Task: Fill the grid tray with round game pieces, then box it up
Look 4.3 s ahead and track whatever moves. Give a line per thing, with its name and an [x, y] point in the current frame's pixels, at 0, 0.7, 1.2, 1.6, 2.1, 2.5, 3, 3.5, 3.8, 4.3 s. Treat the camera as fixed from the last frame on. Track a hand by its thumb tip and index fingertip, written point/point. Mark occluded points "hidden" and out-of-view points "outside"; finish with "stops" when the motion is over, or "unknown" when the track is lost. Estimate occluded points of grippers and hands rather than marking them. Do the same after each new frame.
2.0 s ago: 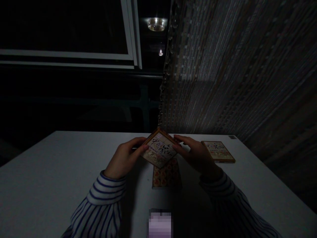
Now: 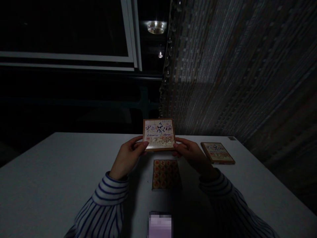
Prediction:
printed Chinese chess box lid: [159, 135] [163, 134] [162, 135] [161, 136] [163, 140] [164, 144] [166, 145] [166, 149] [167, 150] [167, 151]
left hand: [148, 142]/[146, 136] [151, 153]/[153, 138] [149, 152]/[153, 140] [148, 151]/[152, 139] [149, 152]/[152, 140] [149, 152]/[151, 139] [152, 149]/[154, 140] [153, 149]/[154, 141] [154, 149]/[155, 143] [154, 150]/[156, 144]
right hand: [175, 144]/[172, 139] [178, 141]/[174, 140] [178, 140]/[174, 142] [182, 142]/[182, 135] [179, 151]/[176, 140] [181, 152]/[177, 142] [183, 150]/[179, 140] [181, 149]/[177, 141] [181, 150]/[177, 142] [180, 151]/[176, 144]

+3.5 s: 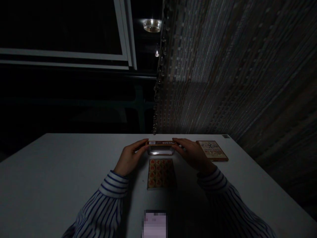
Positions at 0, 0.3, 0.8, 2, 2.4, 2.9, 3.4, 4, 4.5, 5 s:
printed Chinese chess box lid: [161, 147] [161, 148] [162, 150] [162, 150] [162, 150] [162, 150] [162, 151] [162, 153] [162, 154] [162, 157]
left hand: [148, 147]/[149, 140] [149, 148]/[150, 141] [149, 149]/[151, 143] [149, 149]/[151, 144] [149, 150]/[151, 144] [150, 150]/[152, 145] [150, 151]/[151, 145] [149, 153]/[151, 147] [149, 155]/[151, 150] [148, 160]/[151, 153]
right hand: [175, 147]/[172, 139] [175, 148]/[172, 140] [175, 149]/[171, 142] [175, 150]/[171, 144] [175, 150]/[171, 144] [175, 151]/[171, 145] [175, 151]/[171, 145] [176, 153]/[171, 147] [176, 155]/[172, 149] [176, 160]/[172, 154]

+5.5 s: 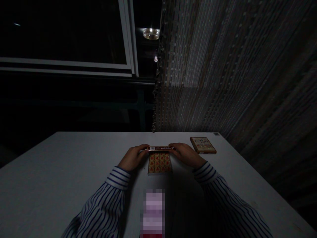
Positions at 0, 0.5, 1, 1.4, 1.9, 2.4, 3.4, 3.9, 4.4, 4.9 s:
printed Chinese chess box lid: [159, 149] [160, 150] [159, 153] [159, 153] [159, 154] [160, 156] [159, 159] stops
left hand: [148, 151]/[150, 147] [148, 152]/[150, 148] [148, 155]/[150, 150] [149, 156]/[151, 152] [149, 158]/[151, 153] [149, 163]/[153, 157] [150, 169]/[155, 162] [149, 170]/[155, 163] [149, 171]/[154, 164] [149, 173]/[154, 164]
right hand: [171, 151]/[168, 147] [171, 152]/[168, 148] [171, 155]/[169, 150] [172, 157]/[169, 152] [172, 159]/[169, 154] [173, 162]/[170, 157] [173, 169]/[170, 164] [174, 169]/[171, 165] [174, 170]/[170, 165] [175, 172]/[170, 167]

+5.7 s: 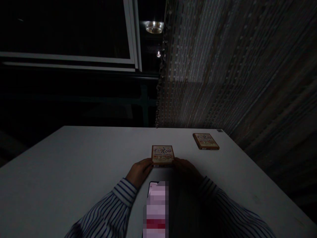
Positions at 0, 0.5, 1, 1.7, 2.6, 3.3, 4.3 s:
left hand: [152, 167]/[157, 161] [152, 167]/[153, 161] [152, 168]/[154, 162] [152, 168]/[154, 163] [155, 163]/[157, 157] [157, 162]/[158, 156] [155, 155]/[156, 147]
right hand: [177, 168]/[173, 163] [177, 167]/[173, 162] [178, 170]/[173, 164] [178, 170]/[173, 165] [170, 164]/[168, 159] [165, 163]/[163, 158] [167, 157]/[165, 148]

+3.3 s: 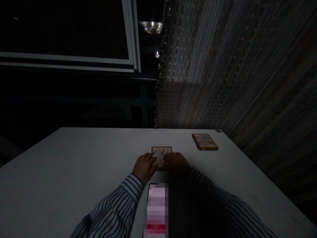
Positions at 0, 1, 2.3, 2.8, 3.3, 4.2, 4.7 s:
left hand: [156, 164]/[157, 157] [155, 157]/[156, 149] [156, 165]/[155, 155] [151, 153]/[152, 153] unknown
right hand: [165, 165]/[163, 159] [166, 158]/[165, 149] [168, 166]/[168, 155] [171, 155]/[171, 155] stops

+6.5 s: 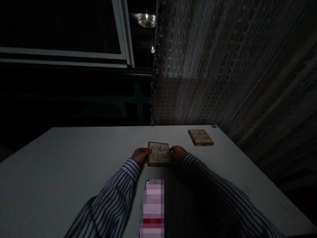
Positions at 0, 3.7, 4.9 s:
printed Chinese chess box lid: [159, 153] [180, 152] [195, 154]
left hand: [153, 151]/[151, 151] [170, 148]/[170, 149] [185, 150]/[186, 151]
right hand: [168, 152]/[168, 153] [190, 148]/[192, 148] [206, 151]/[206, 151]

